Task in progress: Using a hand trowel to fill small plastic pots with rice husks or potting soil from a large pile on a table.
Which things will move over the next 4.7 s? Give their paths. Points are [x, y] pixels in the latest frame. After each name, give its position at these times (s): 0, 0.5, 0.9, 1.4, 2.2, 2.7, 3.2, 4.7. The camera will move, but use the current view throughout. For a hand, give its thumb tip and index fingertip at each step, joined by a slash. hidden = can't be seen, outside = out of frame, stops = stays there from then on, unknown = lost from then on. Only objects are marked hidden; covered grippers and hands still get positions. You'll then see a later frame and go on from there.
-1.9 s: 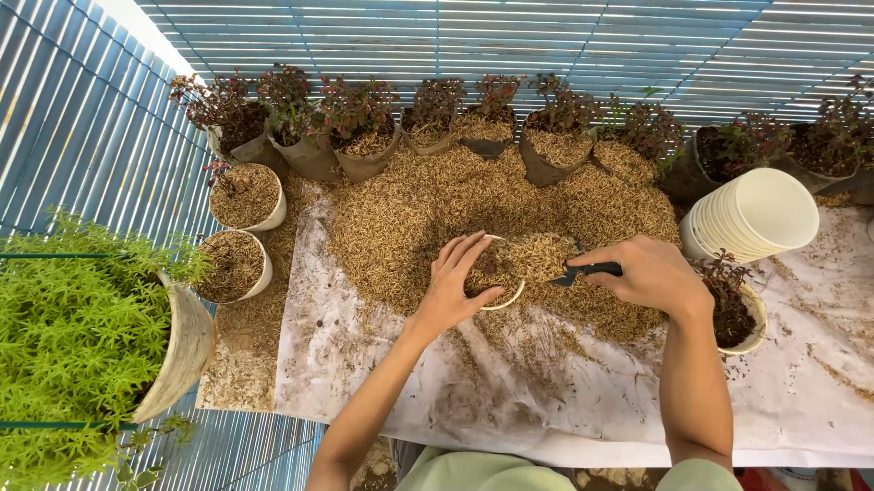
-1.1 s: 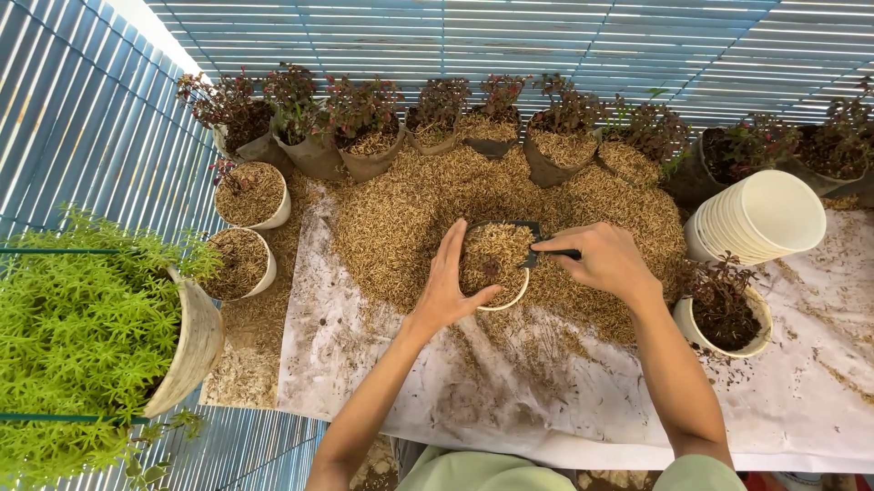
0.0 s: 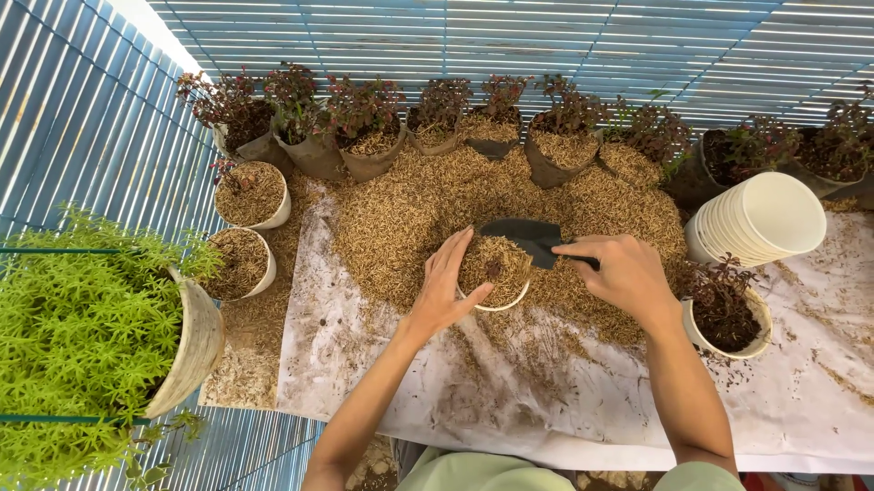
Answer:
black hand trowel: [538, 243] [587, 258] [525, 229] [518, 221] [563, 293] [568, 285] [578, 283] [537, 242]
left hand: [497, 284]/[476, 230] [504, 308]/[483, 230] [491, 322]/[480, 232] [505, 312]/[469, 238] [502, 323]/[481, 233] [482, 312]/[478, 237] [474, 277]/[478, 233] [486, 301]/[476, 233]
right hand: [575, 262]/[556, 252] [613, 276]/[599, 266] [537, 255]/[527, 243] [534, 239]/[526, 226] [591, 313]/[582, 294] [600, 301]/[593, 287] [607, 298]/[599, 280] [474, 303]/[488, 226]

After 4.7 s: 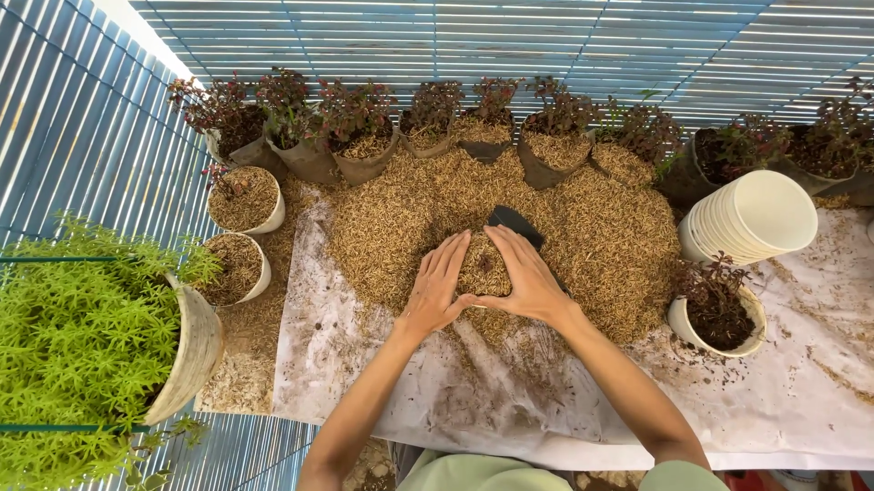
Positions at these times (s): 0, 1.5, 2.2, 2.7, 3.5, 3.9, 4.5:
white plastic pot with seedling: [485, 270] [483, 271] [485, 271] [487, 270] [450, 271] [349, 287] [249, 339]
left hand: [481, 303]/[471, 235] [490, 308]/[474, 228] [483, 323]/[466, 223] [493, 313]/[461, 222] [465, 308]/[413, 230] [386, 314]/[297, 275] [292, 338]/[202, 349]
right hand: [469, 305]/[482, 228] [481, 289]/[484, 221] [574, 211]/[585, 177] [560, 231]/[570, 200] stops

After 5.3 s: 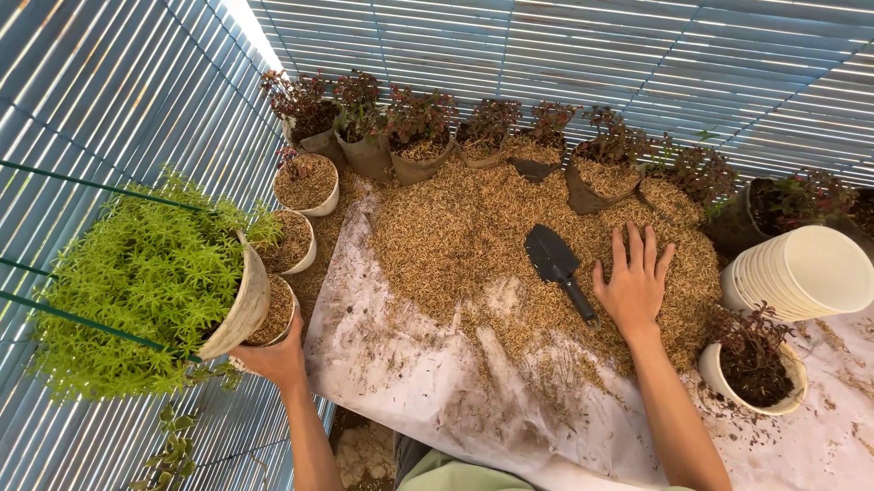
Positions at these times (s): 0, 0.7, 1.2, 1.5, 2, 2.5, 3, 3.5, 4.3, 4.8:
black hand trowel: [559, 266] [559, 266] [561, 263] [555, 259] [488, 348] [566, 242] [530, 372] [580, 256] [509, 348] [529, 367]
left hand: [292, 305]/[215, 320] [410, 296]/[408, 295] [467, 256]/[472, 230] [464, 250]/[471, 224] stops
right hand: [597, 261]/[613, 230] [598, 265]/[606, 240] [568, 301]/[567, 275] [560, 302]/[563, 278] [519, 371]/[499, 351] [576, 281]/[573, 256] [565, 391]/[543, 372] [592, 289]/[593, 268] [541, 361]/[524, 344] [563, 381]/[545, 369]

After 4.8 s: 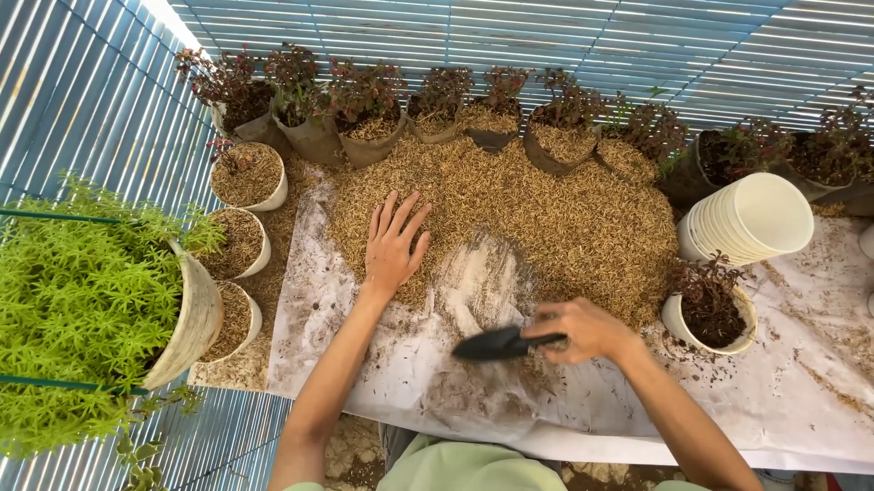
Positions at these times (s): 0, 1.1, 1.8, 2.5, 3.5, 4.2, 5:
black hand trowel: [505, 344] [565, 375] [536, 256] [579, 333] [509, 287] [559, 225] [626, 204]
right hand: [539, 351]/[520, 340] [600, 374]/[576, 363] [557, 290]/[547, 273] [611, 354]/[599, 337] [533, 312]/[526, 296] [569, 252]/[568, 243] [624, 236]/[633, 225]

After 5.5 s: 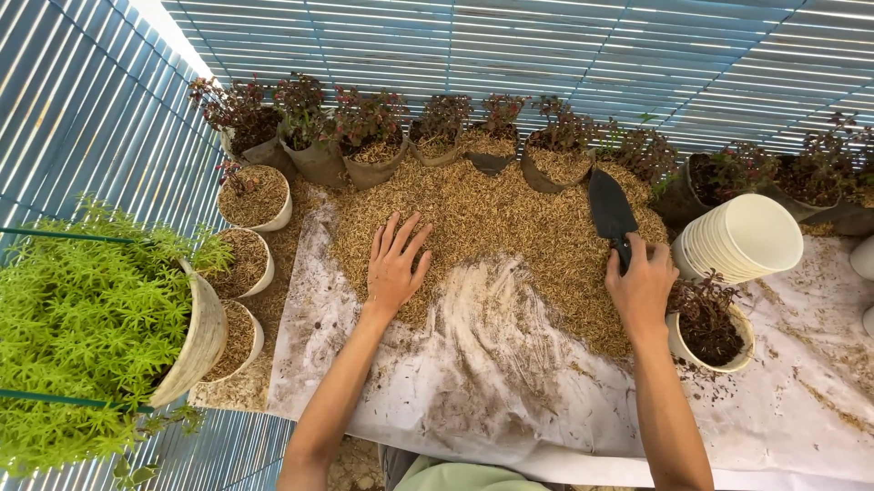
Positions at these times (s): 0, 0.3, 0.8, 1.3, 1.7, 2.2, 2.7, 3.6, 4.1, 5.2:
empty white plastic pot: [762, 233] [762, 233] [762, 233] [763, 229] [763, 230] [764, 228] [769, 225] [663, 205] [479, 265] [470, 270]
right hand: [617, 253]/[629, 236] [615, 255]/[627, 235] [735, 234]/[758, 222] [731, 242]/[735, 236] [731, 242]/[734, 235] [733, 241]/[736, 234] [746, 242]/[746, 236] [658, 249]/[666, 242] [495, 305]/[490, 299] [609, 258]/[620, 245]

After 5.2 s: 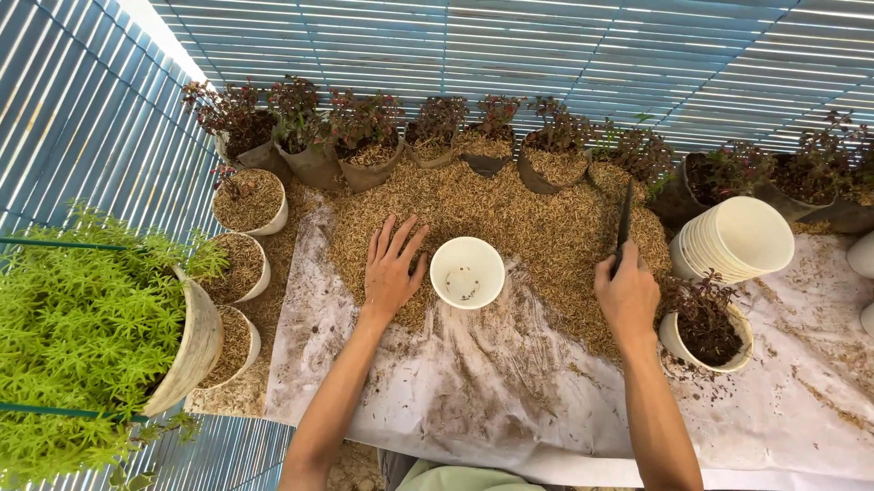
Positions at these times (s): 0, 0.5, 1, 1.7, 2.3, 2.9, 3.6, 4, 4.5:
black hand trowel: [624, 229] [547, 262] [542, 324] [519, 270] [532, 271] [527, 270] [537, 261] [540, 253] [542, 247]
left hand: [425, 251]/[429, 226] [426, 251]/[428, 225] [472, 308]/[439, 241] [482, 310]/[451, 243] stops
right hand: [606, 259]/[617, 245] [546, 294]/[546, 272] [557, 355]/[547, 333] [512, 280]/[512, 270] [533, 279]/[528, 271] [540, 279]/[537, 271] [549, 273]/[544, 263] [552, 272]/[548, 261] [556, 267]/[552, 256]

